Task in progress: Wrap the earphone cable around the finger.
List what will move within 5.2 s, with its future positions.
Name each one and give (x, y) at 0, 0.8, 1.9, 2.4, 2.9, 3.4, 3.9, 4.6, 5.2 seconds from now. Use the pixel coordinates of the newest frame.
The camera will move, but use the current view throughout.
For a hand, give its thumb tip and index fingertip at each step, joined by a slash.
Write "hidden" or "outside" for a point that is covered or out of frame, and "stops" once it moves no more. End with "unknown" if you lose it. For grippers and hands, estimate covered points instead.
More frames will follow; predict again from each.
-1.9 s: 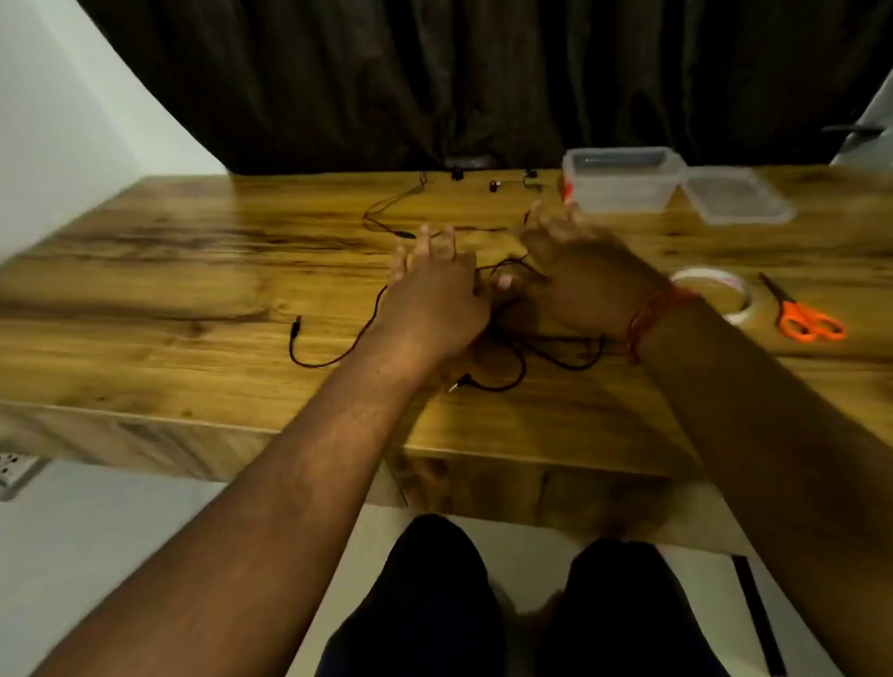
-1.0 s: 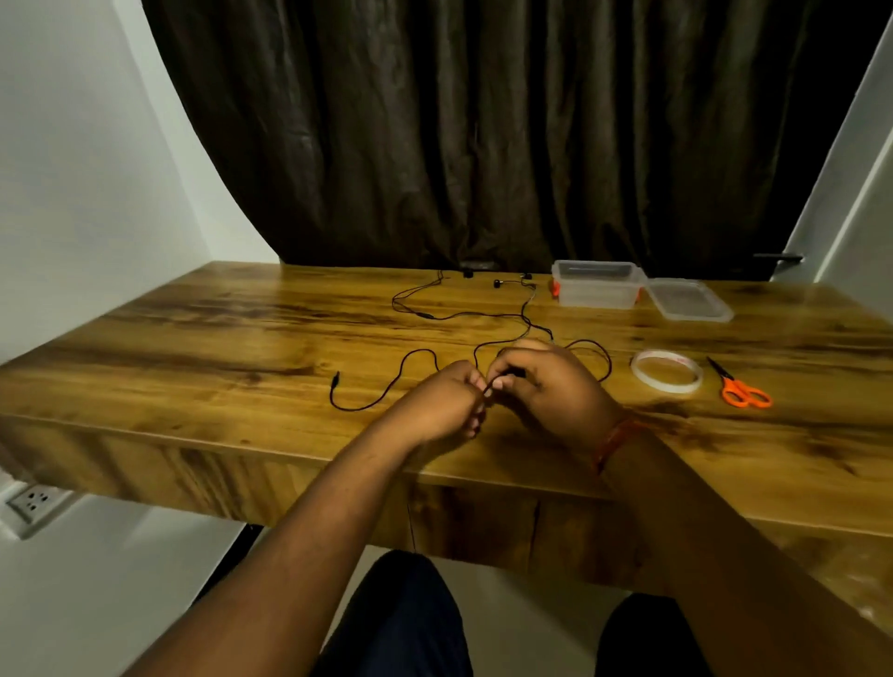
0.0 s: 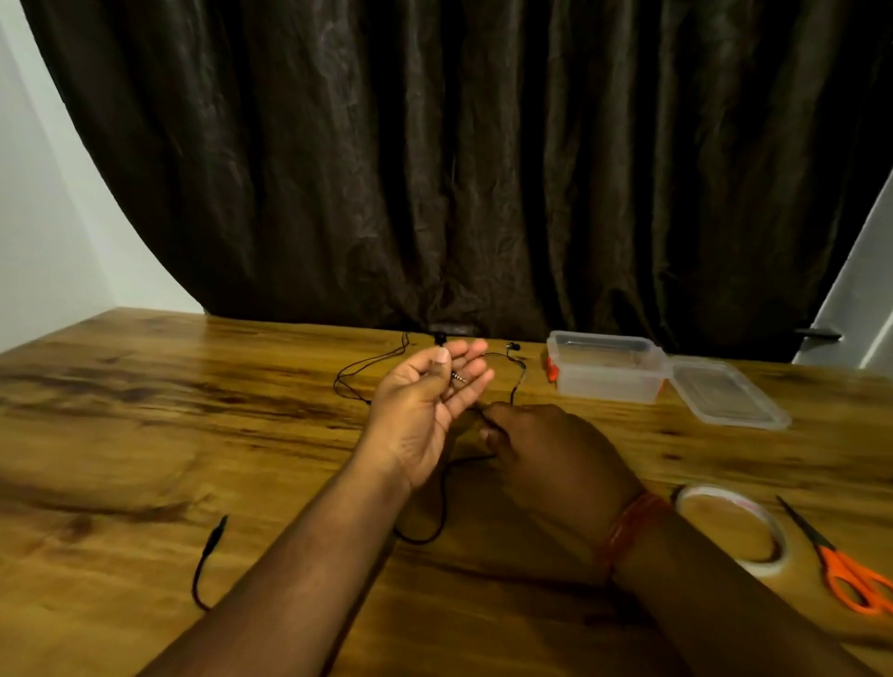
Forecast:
black earphones with silver remote: (467, 394) (504, 421) (463, 389) (500, 415) (512, 411) (467, 385) (502, 415) (488, 399) (487, 398)
left hand: (450, 357)/(472, 348) (502, 398)/(524, 417) (450, 350)/(473, 343) (501, 397)/(526, 415) (510, 385)/(541, 389) (458, 355)/(477, 344) (499, 400)/(514, 421) (485, 369)/(509, 367) (492, 385)/(515, 381)
right hand: (482, 430)/(479, 427) (529, 414)/(525, 410) (475, 447)/(482, 454) (515, 385)/(514, 390) (528, 385)/(521, 406) (478, 436)/(483, 438) (518, 399)/(513, 393) (499, 418)/(496, 423) (491, 439)/(490, 435)

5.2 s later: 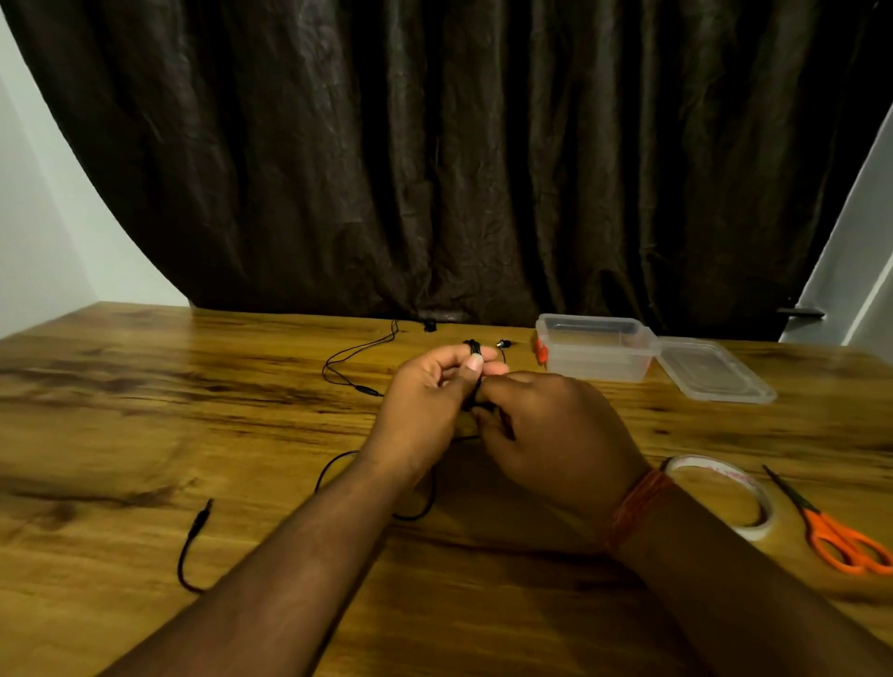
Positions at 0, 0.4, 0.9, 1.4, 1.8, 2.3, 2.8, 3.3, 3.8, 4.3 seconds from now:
black earphones with silver remote: (476, 374) (496, 395) (476, 374) (457, 366) (480, 386) (495, 399) (484, 376) (457, 351) (485, 371) (487, 410)
left hand: (481, 359)/(503, 355) (493, 381)/(508, 402) (473, 342)/(498, 344) (452, 335)/(466, 326) (481, 382)/(493, 399) (500, 382)/(512, 397) (475, 342)/(502, 347) (447, 326)/(467, 317) (482, 368)/(495, 387) (487, 397)/(499, 414)
right hand: (480, 411)/(479, 409) (515, 369)/(511, 371) (487, 404)/(475, 414) (475, 407)/(474, 407) (493, 393)/(483, 391) (507, 368)/(501, 358) (498, 383)/(482, 390) (461, 417)/(469, 422) (489, 406)/(489, 398) (495, 399)/(495, 394)

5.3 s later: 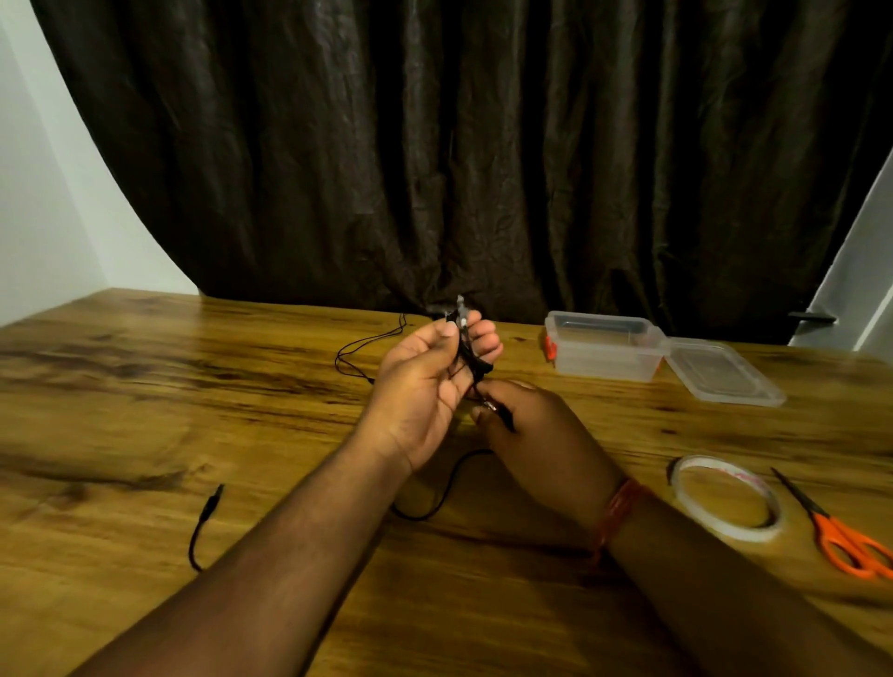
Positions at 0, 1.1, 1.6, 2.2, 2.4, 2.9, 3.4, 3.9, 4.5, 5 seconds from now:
black earphones with silver remote: (470, 355) (489, 386) (489, 376) (493, 386) (497, 380) (495, 381) (500, 386) (505, 391) stops
left hand: (456, 330)/(481, 315) (482, 366)/(503, 366) (474, 349)/(514, 362) (483, 350)/(524, 369) (493, 362)/(518, 365) (481, 339)/(494, 371) (490, 330)/(508, 368) (493, 339)/(510, 371) (493, 351)/(509, 358) (489, 350)/(513, 351)
right hand: (474, 405)/(461, 393) (481, 408)/(495, 369) (482, 404)/(519, 329) (485, 393)/(500, 342) (480, 401)/(493, 330) (510, 365)/(496, 343) (519, 364)/(507, 352) (507, 366)/(503, 354) (513, 362)/(520, 354) (513, 359)/(519, 354)

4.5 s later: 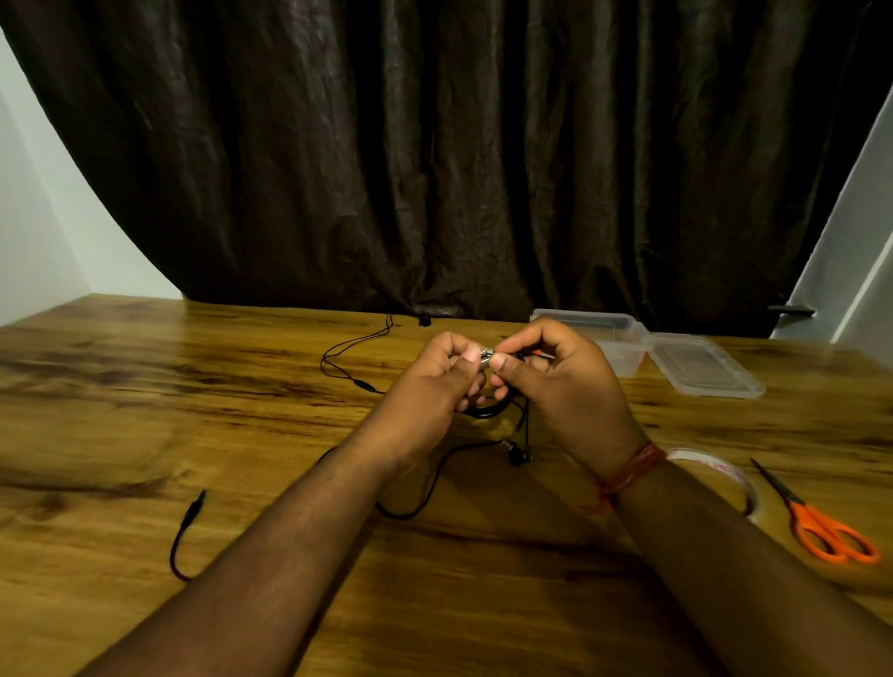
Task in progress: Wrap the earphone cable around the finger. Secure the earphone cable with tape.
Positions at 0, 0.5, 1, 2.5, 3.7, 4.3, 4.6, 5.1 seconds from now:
black earphones with silver remote: (493, 389) (491, 390) (497, 391) (484, 400) (488, 395) (475, 389) stops
roll of clear tape: (710, 486) (710, 486) (710, 486) (525, 382) (534, 382) stops
left hand: (475, 349)/(490, 356) (471, 348)/(494, 350) (476, 358)/(498, 361) (503, 385)/(500, 371) (501, 384)/(503, 381) (505, 385)/(500, 369) (502, 390)/(503, 390) (496, 379)/(491, 382)
right hand: (494, 361)/(500, 352) (494, 357)/(500, 352) (584, 367)/(588, 364) (510, 397)/(511, 389) (522, 400)/(520, 380) (523, 402)/(521, 389) (525, 403)/(520, 388) (535, 396)/(524, 395)

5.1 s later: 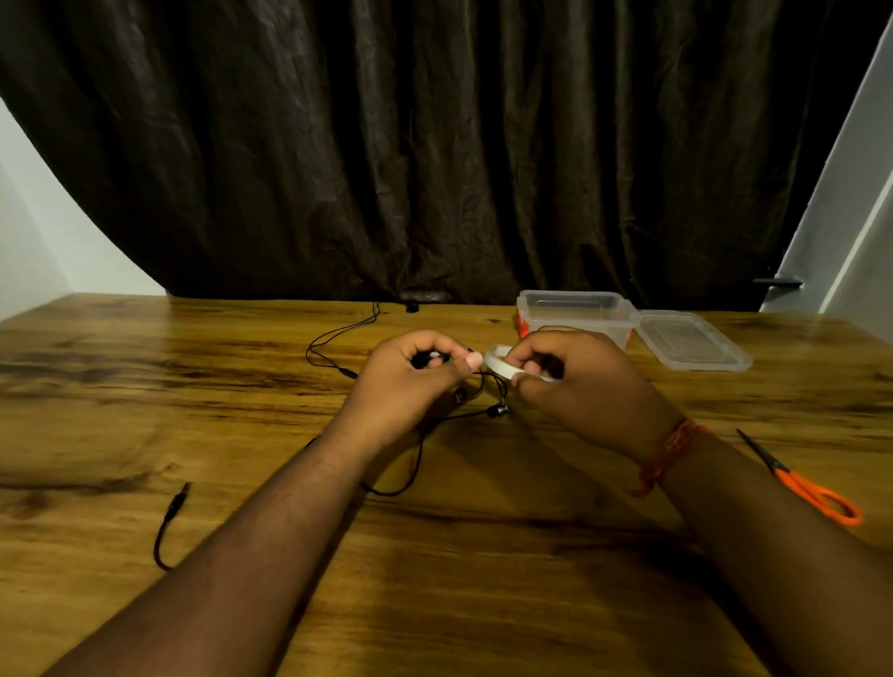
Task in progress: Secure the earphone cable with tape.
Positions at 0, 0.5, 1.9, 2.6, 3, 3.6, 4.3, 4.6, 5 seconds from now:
black earphones with silver remote: (453, 371) (447, 366) (439, 352) (437, 347) (439, 338) (442, 347) stops
roll of clear tape: (516, 364) (506, 365) (495, 366) (478, 401) (465, 396) stops
orange-handled scissors: (798, 483) (798, 483) (798, 483) (798, 483) (798, 483) (803, 493) (809, 505) (792, 509) (775, 502)
left hand: (478, 359)/(473, 362) (450, 338)/(457, 349) (437, 317)/(444, 329) (441, 318)/(441, 336) stops
right hand: (518, 374)/(506, 374) (517, 364)/(508, 365) (519, 374)/(506, 375) (504, 378)/(491, 390) (498, 393)/(487, 396) (535, 358)/(526, 352) (784, 472)/(808, 480) (776, 474)/(815, 492) (761, 490)/(778, 486)

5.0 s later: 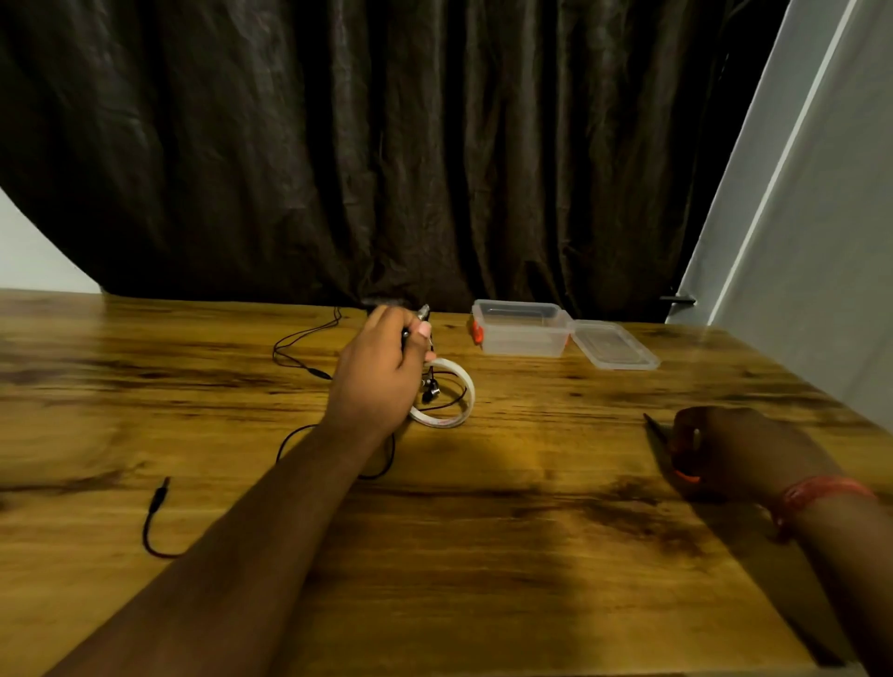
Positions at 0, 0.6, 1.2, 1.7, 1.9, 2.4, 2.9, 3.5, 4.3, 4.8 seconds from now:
orange-handled scissors: (675, 458) (635, 452) (506, 347) (501, 368) (483, 387) (479, 377) (477, 377) (503, 375) (583, 415) (595, 413)
right hand: (666, 457)/(678, 453) (638, 449)/(647, 440) (520, 361)/(507, 344) (500, 396)/(492, 368) (477, 407)/(478, 380) (468, 390)/(477, 364) (466, 390)/(474, 370) (506, 382)/(505, 373) (592, 420)/(600, 424) (459, 378)/(450, 374)

